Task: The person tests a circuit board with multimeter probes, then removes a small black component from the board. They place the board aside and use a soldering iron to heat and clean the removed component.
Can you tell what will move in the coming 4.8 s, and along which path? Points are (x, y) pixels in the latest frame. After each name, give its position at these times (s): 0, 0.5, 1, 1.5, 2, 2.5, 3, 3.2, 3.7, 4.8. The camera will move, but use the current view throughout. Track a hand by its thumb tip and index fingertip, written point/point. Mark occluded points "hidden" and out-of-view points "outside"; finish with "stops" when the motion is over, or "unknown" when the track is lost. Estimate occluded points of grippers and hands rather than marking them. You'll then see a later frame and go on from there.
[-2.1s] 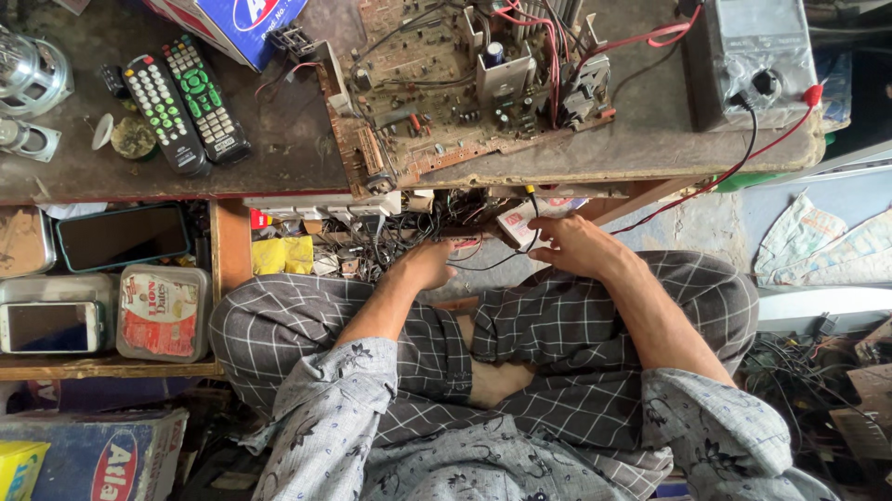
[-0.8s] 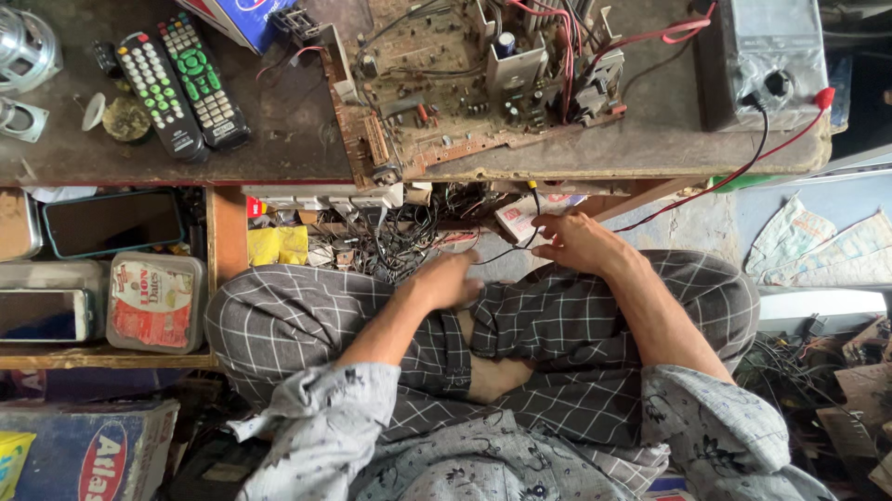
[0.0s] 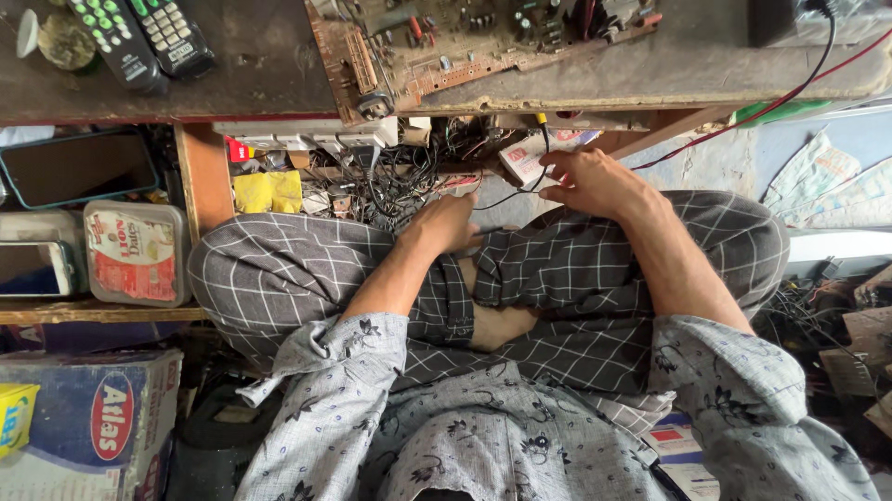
red multimeter probe: hidden hidden (554, 185) (549, 187) (555, 194) (480, 217) (391, 237) (396, 225) (411, 190) (474, 156)
black multimeter probe: hidden hidden hidden hidden hidden hidden hidden hidden (410, 180) (507, 172)
left hand: (475, 227)/(467, 202) (474, 234)/(468, 210) (471, 234)/(465, 207) (456, 240)/(451, 216) (465, 241)/(460, 220) (495, 235)/(492, 155) (483, 205)/(486, 191) (464, 178)/(470, 175) (426, 157)/(432, 161) (505, 188)/(487, 131)
right hand: (548, 192)/(544, 162) (542, 198)/(540, 168) (534, 199)/(535, 170) (531, 198)/(532, 170) (689, 126)/(697, 123) (492, 203)/(490, 197) (647, 194)/(630, 190) (762, 198)/(734, 203) (713, 228)/(694, 259) (482, 191)/(492, 157)

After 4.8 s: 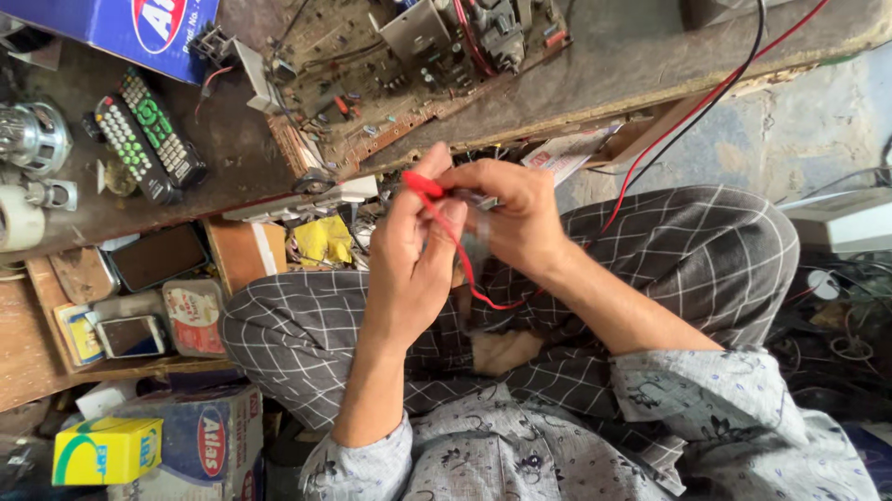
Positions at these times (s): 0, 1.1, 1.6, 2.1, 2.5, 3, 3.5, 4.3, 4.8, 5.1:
red multimeter probe: (422, 185) (390, 73) (397, 62) (411, 55) (419, 50) (423, 45) (421, 47) stops
black multimeter probe: (463, 193) (546, 102) (531, 103) (540, 97) (547, 92) (538, 90) (518, 92) (501, 102) (497, 101) (494, 99)
left hand: (455, 211)/(435, 159) (410, 77)/(402, 62) (411, 64)/(405, 52) (428, 57)/(411, 42) (432, 54)/(416, 34) (436, 48)/(420, 25) (435, 48)/(416, 30) (434, 50)/(416, 33) stops
right hand: (442, 215)/(443, 182) (521, 99)/(529, 86) (513, 102)/(517, 90) (526, 97)/(549, 75) (535, 94)/(573, 69) (533, 94)/(563, 69) (515, 97)/(536, 60) (503, 105)/(505, 81) (495, 107)/(502, 86) (492, 103)/(498, 86)

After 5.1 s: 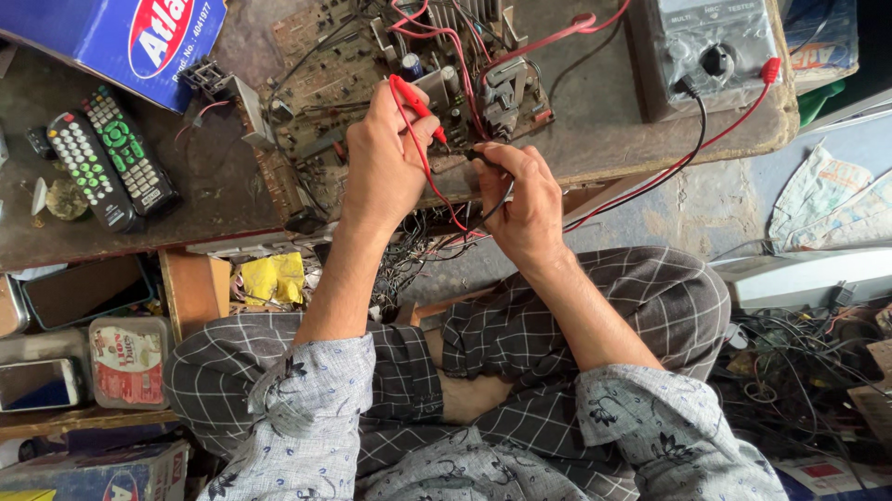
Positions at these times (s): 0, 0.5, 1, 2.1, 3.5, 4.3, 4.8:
red multimeter probe: (418, 107) (426, 103) (423, 106) (426, 105) (424, 101) (421, 108) (388, 138)
black multimeter probe: (486, 161) (482, 203) (476, 195) (458, 186) (454, 183) (494, 187) (447, 191)
left hand: (435, 117)/(420, 102) (439, 111)/(426, 100) (436, 113)/(422, 100) (437, 111)/(428, 100) (437, 109)/(426, 97) (433, 113)/(421, 101) (402, 137)/(388, 129)
right hand: (482, 164)/(493, 152) (477, 199)/(494, 198) (471, 206)/(473, 204) (457, 215)/(450, 207) (455, 217)/(442, 206) (488, 195)/(489, 200) (446, 218)/(441, 215)

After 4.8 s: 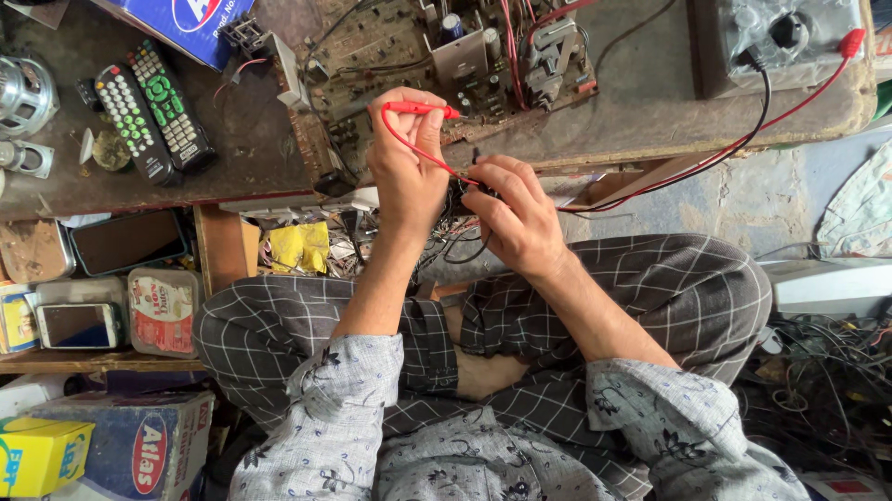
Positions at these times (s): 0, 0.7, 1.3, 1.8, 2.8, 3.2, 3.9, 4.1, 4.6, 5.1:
red multimeter probe: (421, 109) (465, 98) (465, 97) (470, 93) (465, 85) (473, 79) stops
black multimeter probe: (478, 168) (577, 144) (562, 147) (550, 142) (539, 141) (500, 174) (494, 167) (492, 164) (525, 143) (538, 131)
left hand: (436, 108)/(422, 99) (481, 100)/(466, 84) (480, 98)/(463, 84) (485, 96)/(468, 83) (482, 89)/(467, 74) stops
right hand: (475, 196)/(470, 192) (569, 141)/(574, 146) (555, 147)/(560, 151) (542, 140)/(553, 144) (535, 142)/(541, 149) (498, 180)/(504, 189) (488, 177)/(489, 175) (485, 177)/(485, 172) (520, 146)/(533, 142) (529, 129)/(548, 114)

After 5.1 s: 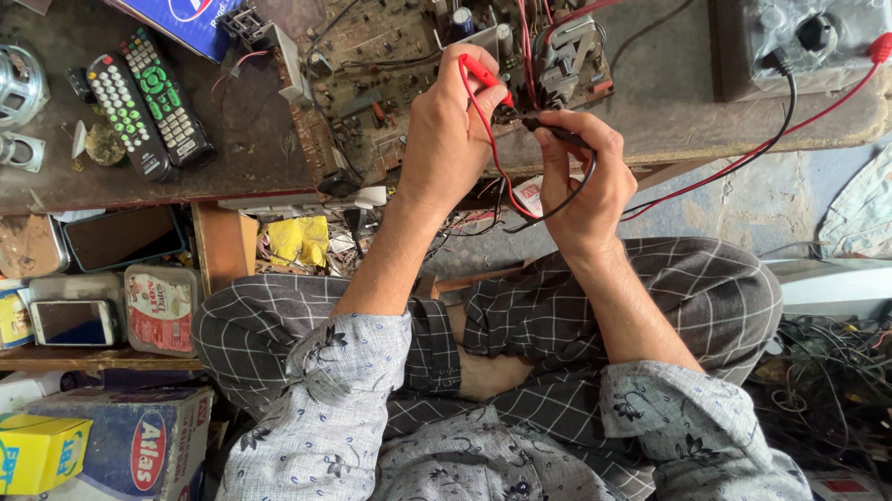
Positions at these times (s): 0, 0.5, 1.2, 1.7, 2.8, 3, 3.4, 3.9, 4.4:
red multimeter probe: (486, 78) (487, 78) (479, 161) (489, 176) (488, 171) (489, 170) (491, 172) (486, 173) (519, 217)
black multimeter probe: (555, 132) (549, 128) (582, 175) (557, 175) (553, 167) (555, 166) (550, 171) (547, 173) (538, 186)
left hand: (503, 85)/(486, 67) (504, 84)/(487, 68) (496, 157)/(474, 149) (502, 174)/(487, 171) (500, 170)/(486, 168) (500, 171)/(486, 169) (499, 174)/(489, 165) (498, 170)/(484, 170) (536, 213)/(502, 165)
right hand: (545, 130)/(566, 115) (537, 124)/(559, 108) (564, 161)/(588, 167) (545, 167)/(552, 157) (538, 160)/(544, 152) (541, 160)/(548, 151) (536, 167)/(545, 159) (534, 166)/(542, 158) (555, 201)/(542, 159)

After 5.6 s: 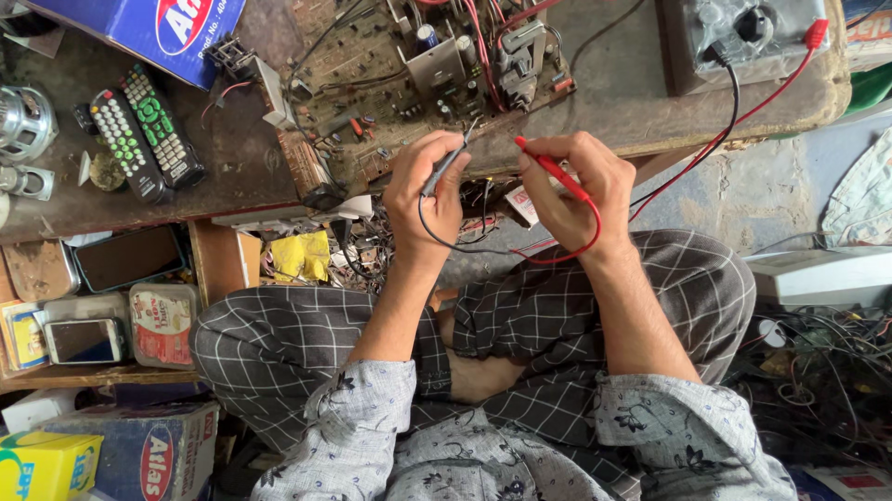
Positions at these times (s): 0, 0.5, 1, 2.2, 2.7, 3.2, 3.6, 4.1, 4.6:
red multimeter probe: (552, 168) (542, 169) (534, 162) (534, 160) (543, 160) stops
black multimeter probe: (443, 167) (447, 169) (447, 174) (450, 186) (451, 187) (449, 186) (441, 180) (442, 179) (432, 178)
right hand: (527, 156)/(537, 148) (522, 158)/(527, 148) stops

